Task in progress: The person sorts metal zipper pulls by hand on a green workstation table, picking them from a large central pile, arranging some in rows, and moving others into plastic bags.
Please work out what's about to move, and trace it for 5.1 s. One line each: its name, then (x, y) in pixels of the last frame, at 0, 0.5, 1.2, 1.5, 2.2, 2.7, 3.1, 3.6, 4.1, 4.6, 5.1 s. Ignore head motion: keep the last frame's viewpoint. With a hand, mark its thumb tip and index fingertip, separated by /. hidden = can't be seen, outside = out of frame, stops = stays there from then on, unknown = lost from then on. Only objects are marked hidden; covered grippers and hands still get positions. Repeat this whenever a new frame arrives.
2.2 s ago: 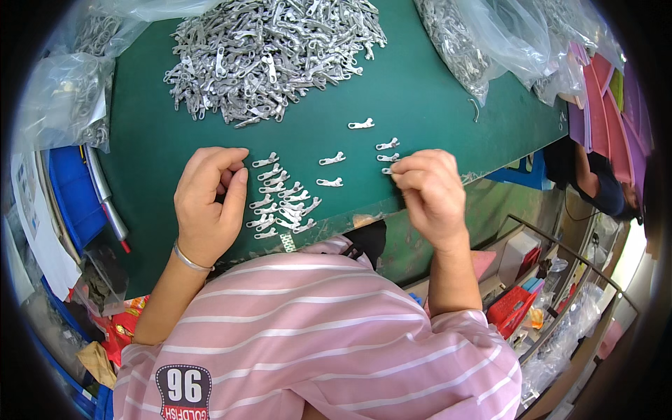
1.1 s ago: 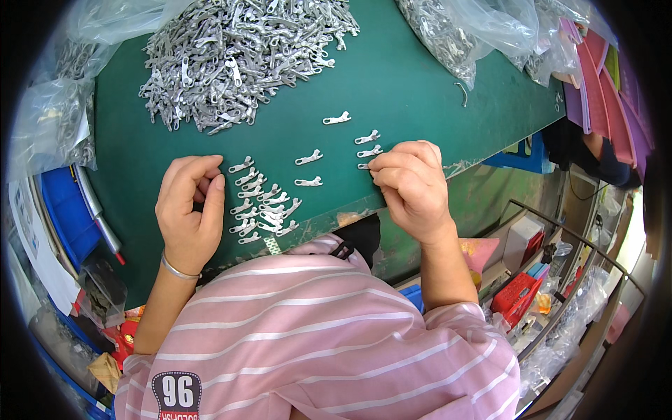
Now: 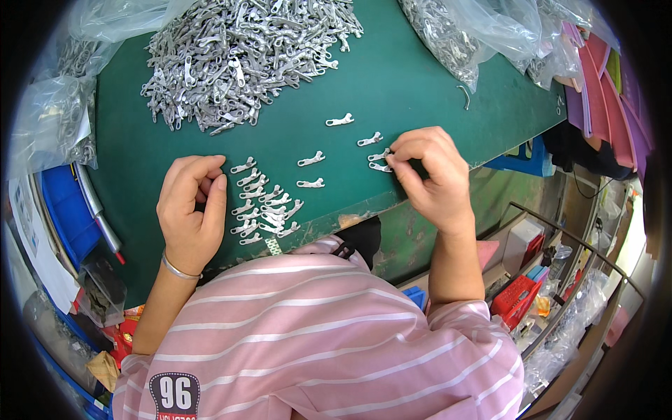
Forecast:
silver metal zipper pull: (378, 155) (378, 155) (378, 155) (378, 155) (378, 155) (366, 157) (288, 230) stops
right hand: (397, 157)/(401, 158) (388, 175)/(395, 173) (386, 183)/(385, 183) (407, 168)/(410, 168) (392, 155)/(398, 158) (379, 162)/(381, 164) (314, 244)/(309, 235) (347, 199)/(344, 198) (335, 195)/(329, 197) (332, 188)/(336, 186) (351, 178)/(355, 177)

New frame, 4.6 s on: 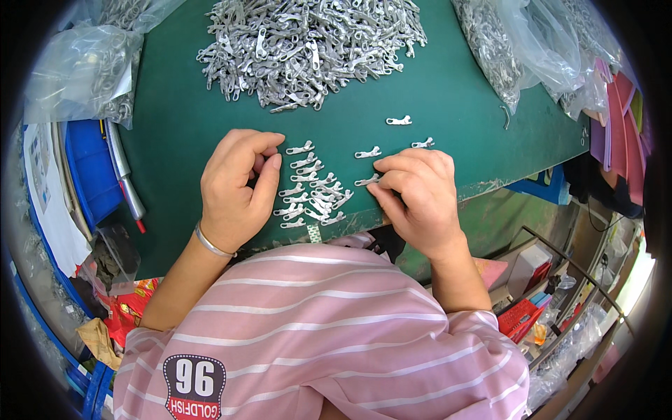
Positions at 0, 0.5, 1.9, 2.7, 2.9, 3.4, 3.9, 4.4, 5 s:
silver metal zipper pull: (368, 181) (367, 178) (368, 179) (351, 177) (346, 176) (333, 174) (329, 174) (331, 165) (334, 171)
silver metal zipper pull: (368, 153) (368, 153) hidden hidden hidden hidden (340, 184) stops
left hand: (273, 155)/(279, 137) (272, 156)/(278, 137) (271, 156)/(277, 138) (279, 161)/(283, 143) (280, 167)/(287, 150) (318, 175)/(328, 161) (322, 184)/(325, 161) (312, 177)/(319, 161) (315, 178)/(320, 152)
right hand: (378, 185)/(385, 182) (397, 177)/(404, 176) (390, 197)/(387, 193) (369, 206)/(367, 195) (369, 202)/(365, 191) (341, 197)/(335, 186) (340, 186)/(353, 175) (358, 187)/(367, 186) (357, 181)/(372, 180)

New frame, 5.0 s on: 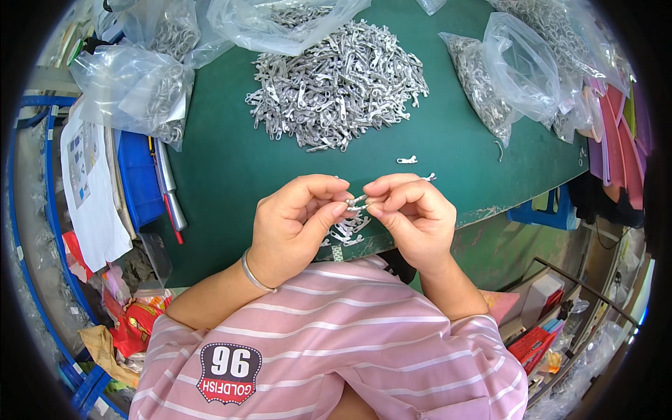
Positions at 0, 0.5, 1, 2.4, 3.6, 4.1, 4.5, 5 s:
silver metal zipper pull: (355, 199) (360, 204) (360, 203) (363, 207) (360, 214) (360, 202) stops
left hand: (341, 204)/(345, 184) (344, 213)/(351, 198) (346, 212)/(351, 190) (344, 211)/(345, 203) (350, 221)/(350, 208) (338, 198)/(347, 199) (339, 200)/(350, 198) (333, 201)/(347, 193)

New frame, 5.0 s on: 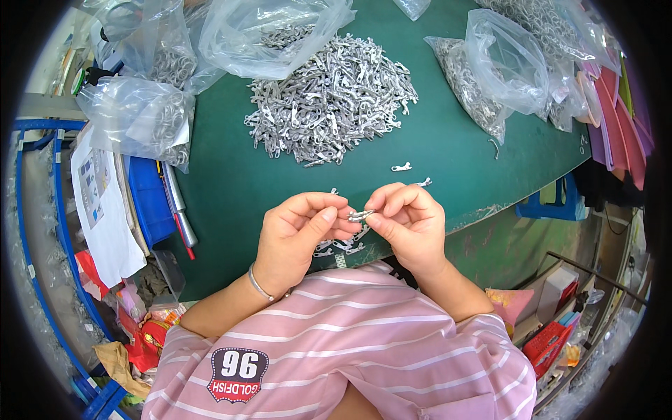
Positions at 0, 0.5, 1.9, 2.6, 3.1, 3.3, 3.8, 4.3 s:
silver metal zipper pull: (360, 214) (338, 205) (350, 201) (347, 194) (350, 198) (352, 199) (353, 208) (353, 206)
silver metal zipper pull: (358, 218) (340, 208) (353, 205) (351, 199) (353, 203) (355, 205) (355, 212) (355, 211)
left hand: (332, 212)/(345, 203) (328, 210)/(332, 199) (337, 210)/(342, 196) (335, 203)/(340, 189) (338, 208)/(344, 195) (338, 210)/(343, 197) stops
right hand: (370, 221)/(384, 214) (374, 226)/(375, 224) (347, 241)/(344, 238) (360, 218)/(373, 211) (367, 220)/(383, 203) (368, 221)/(383, 204) (365, 220)/(381, 215) (366, 224)/(383, 222)

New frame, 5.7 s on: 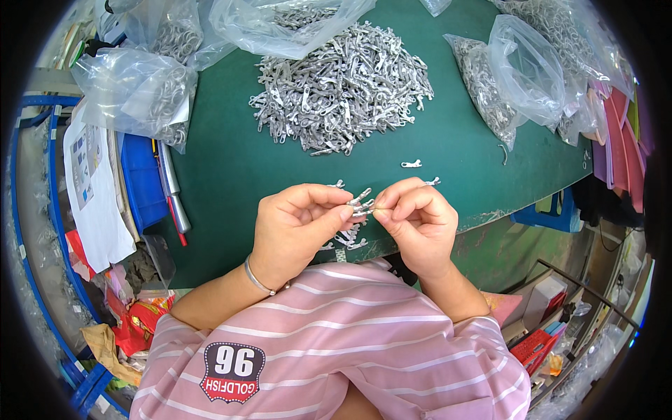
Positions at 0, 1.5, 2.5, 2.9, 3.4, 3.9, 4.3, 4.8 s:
silver metal zipper pull: (359, 196) (366, 206) (352, 197) (354, 203) (364, 205) (372, 212) (368, 215) (367, 215)
silver metal zipper pull: (363, 206) (367, 212) hidden hidden hidden (374, 215) hidden hidden
silver metal zipper pull: (363, 212) (367, 217) (415, 197) (453, 187) (454, 188) (455, 181) stops
left hand: (344, 210)/(349, 196) (349, 219)/(353, 205) (337, 207)/(341, 198) (339, 207)/(343, 201) (346, 209)/(350, 203) (354, 218)/(359, 206) stops
right hand: (376, 216)/(393, 215) (378, 217)/(397, 215) (423, 202)/(429, 197) (469, 188)/(470, 181) (455, 192)/(460, 185) (385, 215)/(392, 197) (380, 216)/(393, 211) (380, 217)/(391, 212)

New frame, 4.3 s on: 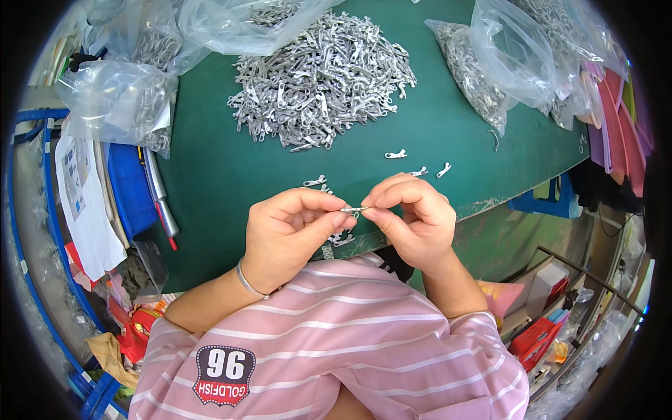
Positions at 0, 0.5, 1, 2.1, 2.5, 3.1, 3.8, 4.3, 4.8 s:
silver metal zipper pull: (352, 210) (351, 210) (340, 197) (347, 206) (353, 215) (354, 218) (350, 212) (346, 211) (341, 210)
silver metal zipper pull: hidden hidden hidden (360, 220) (361, 191) (354, 206) (354, 207) (359, 201) (354, 211)
left hand: (337, 216)/(342, 204) (337, 216)/(340, 205) (324, 205)/(326, 190) (330, 215)/(334, 207) (334, 222)/(338, 215) (335, 224)/(340, 216) (330, 218)/(335, 210) (327, 215)/(326, 199) (322, 211)/(319, 196)
right hand: (365, 210)/(377, 204) (365, 211)/(375, 206) (365, 229)/(360, 223) (369, 223)/(374, 219) (370, 194)/(364, 185) (365, 212)/(363, 200) (366, 212)/(370, 202) (373, 207)/(374, 197) (368, 217)/(368, 214)

